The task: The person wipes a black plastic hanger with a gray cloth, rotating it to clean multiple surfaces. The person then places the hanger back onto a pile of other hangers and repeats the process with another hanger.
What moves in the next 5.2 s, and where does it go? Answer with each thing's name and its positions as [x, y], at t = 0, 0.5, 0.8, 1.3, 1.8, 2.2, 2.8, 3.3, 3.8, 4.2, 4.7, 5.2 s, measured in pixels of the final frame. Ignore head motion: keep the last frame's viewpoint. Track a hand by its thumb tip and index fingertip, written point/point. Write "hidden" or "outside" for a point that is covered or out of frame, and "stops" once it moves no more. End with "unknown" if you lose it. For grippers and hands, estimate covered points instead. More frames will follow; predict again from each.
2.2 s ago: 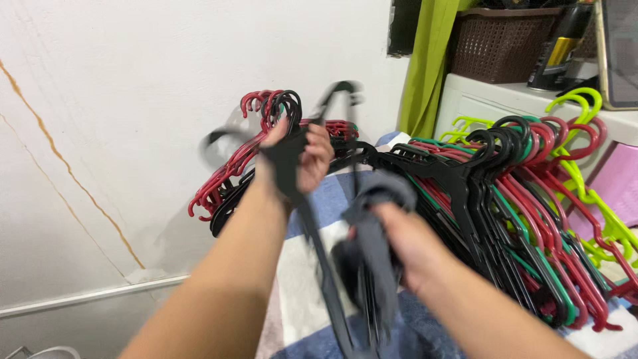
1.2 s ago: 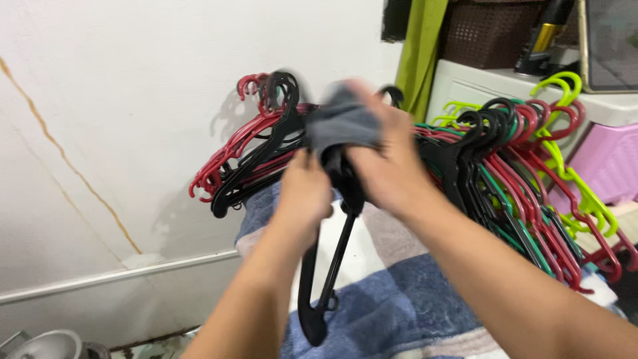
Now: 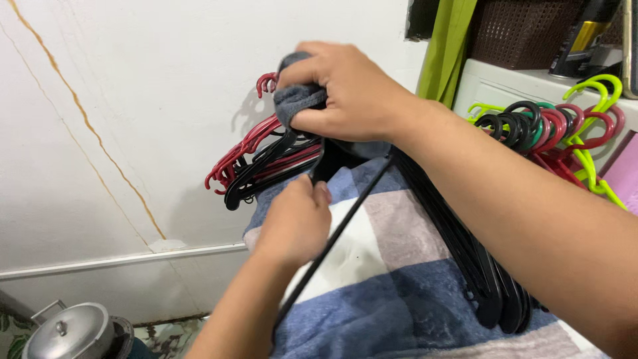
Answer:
gray cloth: [302, 100] [288, 134] [303, 96] [339, 122] [320, 150] [401, 121] [386, 115] [382, 149] [279, 249] [339, 232] [368, 269] [391, 227]
black plastic hanger: [334, 165] [327, 180] [322, 175] [335, 178] [288, 166] [268, 163] [225, 180] [216, 159] [204, 110] [220, 109] [242, 110] [230, 95]
left hand: [321, 185]/[317, 200] [315, 191]/[304, 202] [308, 185]/[300, 200] [320, 188]/[312, 199] [279, 178]/[273, 208] [245, 176]/[246, 208] [199, 193]/[190, 224] [204, 179]/[207, 202] [202, 125]/[220, 142] [223, 128]/[247, 139] [238, 129]/[276, 148] [224, 107]/[266, 136]
right hand: [299, 116]/[285, 92] [278, 143]/[290, 124] [295, 90]/[290, 90] [343, 100]/[329, 113] [333, 147]/[320, 135] [401, 94]/[397, 104] [402, 74]/[389, 83] [390, 121]/[369, 115] [276, 231]/[265, 228] [348, 216]/[334, 212] [341, 219]/[336, 255] [384, 196]/[379, 216]

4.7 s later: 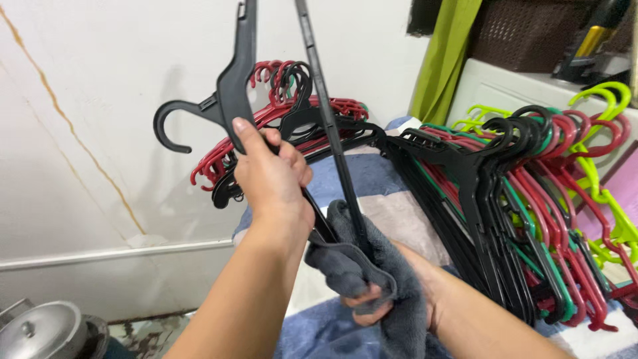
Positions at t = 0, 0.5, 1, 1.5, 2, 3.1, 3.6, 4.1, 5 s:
gray cloth: [374, 279] [392, 230] [403, 145] [333, 121] [304, 140] [273, 256] [185, 228] [137, 41] [303, 231]
black plastic hanger: [236, 100] [233, 81] [321, 116] [233, 150] [189, 162] [159, 221] [180, 212] [198, 238] [204, 216]
left hand: [232, 122]/[273, 144] [217, 96]/[263, 131] [301, 134]/[303, 183] [226, 171]/[226, 204] [212, 175]/[211, 214] [132, 159]/[130, 133] [139, 125]/[163, 110] [169, 132]/[178, 102] [154, 117]/[158, 92]
right hand: [343, 223]/[340, 264] [386, 197]/[379, 218] [418, 109]/[393, 118] [331, 110]/[345, 86] [305, 132]/[318, 127] [274, 257]/[239, 213] [212, 244]/[152, 170] [152, 39]/outside [316, 245]/[286, 188]

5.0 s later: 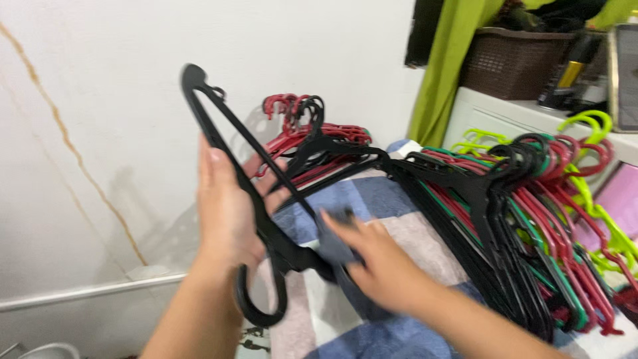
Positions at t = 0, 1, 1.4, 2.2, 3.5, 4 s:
gray cloth: [344, 254] [466, 265] [517, 268] [532, 236] [367, 209] [334, 195]
black plastic hanger: [279, 244] [424, 181] [476, 197] [475, 195] [470, 191] [470, 191]
left hand: [216, 152]/[211, 128] [377, 118]/[335, 130] [481, 168]/[421, 159] [478, 173]/[424, 164] [314, 200]/[296, 168] [275, 183]/[282, 161]
right hand: [356, 267]/[327, 213] [460, 226]/[468, 205] [502, 211]/[513, 195] [526, 196]/[533, 181] [367, 169]/[359, 174] [329, 163]/[328, 141]

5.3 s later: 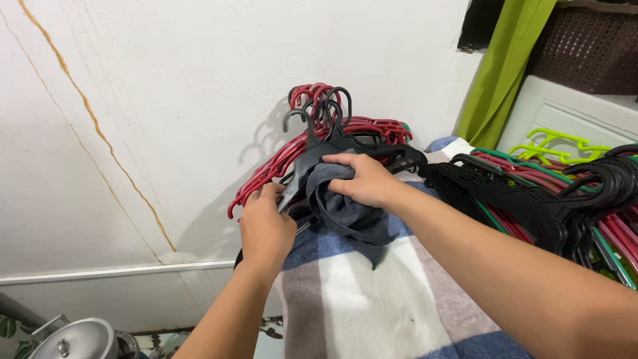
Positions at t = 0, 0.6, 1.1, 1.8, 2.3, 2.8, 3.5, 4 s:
gray cloth: [344, 209] [384, 254] [451, 310] outside [294, 358] outside outside outside
black plastic hanger: [317, 155] [340, 156] [345, 225] [326, 265] [303, 250] [320, 242] [319, 240] [324, 251]
left hand: [280, 214]/[279, 189] [342, 223]/[344, 226] [336, 265]/[351, 269] [242, 303]/[306, 303] [270, 280]/[301, 278] [286, 282]/[312, 279] [285, 269]/[307, 281] [289, 279]/[316, 285]
right hand: [333, 188]/[325, 161] [399, 200]/[383, 205] [459, 269]/[451, 256] outside outside/[242, 343] outside outside outside

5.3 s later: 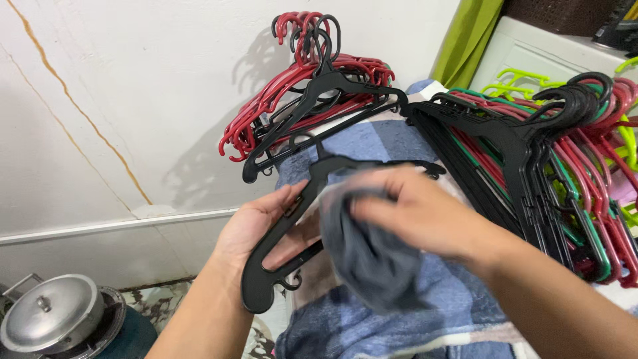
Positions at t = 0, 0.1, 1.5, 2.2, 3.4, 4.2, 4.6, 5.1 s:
gray cloth: [367, 247] [339, 212] [358, 187] [362, 192] [435, 225] [317, 236] [330, 86] [317, 103]
black plastic hanger: [327, 169] [319, 178] [332, 175] [331, 181] [336, 164] [327, 170] [333, 168] [348, 264]
left hand: [287, 184]/[316, 183] [278, 177]/[313, 180] [319, 214]/[339, 162] [328, 218]/[342, 170] [321, 210]/[316, 160] [297, 181]/[306, 160] [271, 80]/[326, 96] [256, 61]/[281, 51]
right hand: [357, 215]/[334, 204] [342, 201]/[319, 184] [357, 187]/[333, 163] [360, 193]/[343, 172] [417, 192]/[426, 187] [313, 292]/[291, 242] [308, 39]/[300, 9] [296, 49]/[302, 17]

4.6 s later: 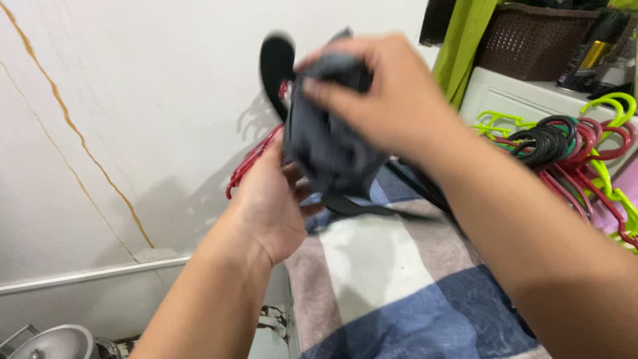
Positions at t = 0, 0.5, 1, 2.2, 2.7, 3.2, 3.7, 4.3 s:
gray cloth: [331, 135] [319, 148] [291, 155] [291, 167] [307, 205] [310, 225] [317, 225] [354, 222]
black plastic hanger: [334, 202] [350, 291] [390, 301] [353, 298] [316, 240] [307, 215] [295, 205] [302, 210]
left hand: [281, 129]/[326, 142] [268, 114]/[288, 105] [252, 114]/[285, 108] [250, 126]/[288, 122] [255, 124]/[296, 135] [243, 126]/[291, 130] [207, 132]/[248, 123] [205, 135]/[251, 120]
right hand: [314, 100]/[307, 78] [302, 105]/[306, 81] [289, 174]/[280, 152] [296, 195]/[278, 163] [313, 233]/[297, 172] [316, 267]/[293, 211] [333, 267]/[307, 211] [357, 252]/[338, 212]

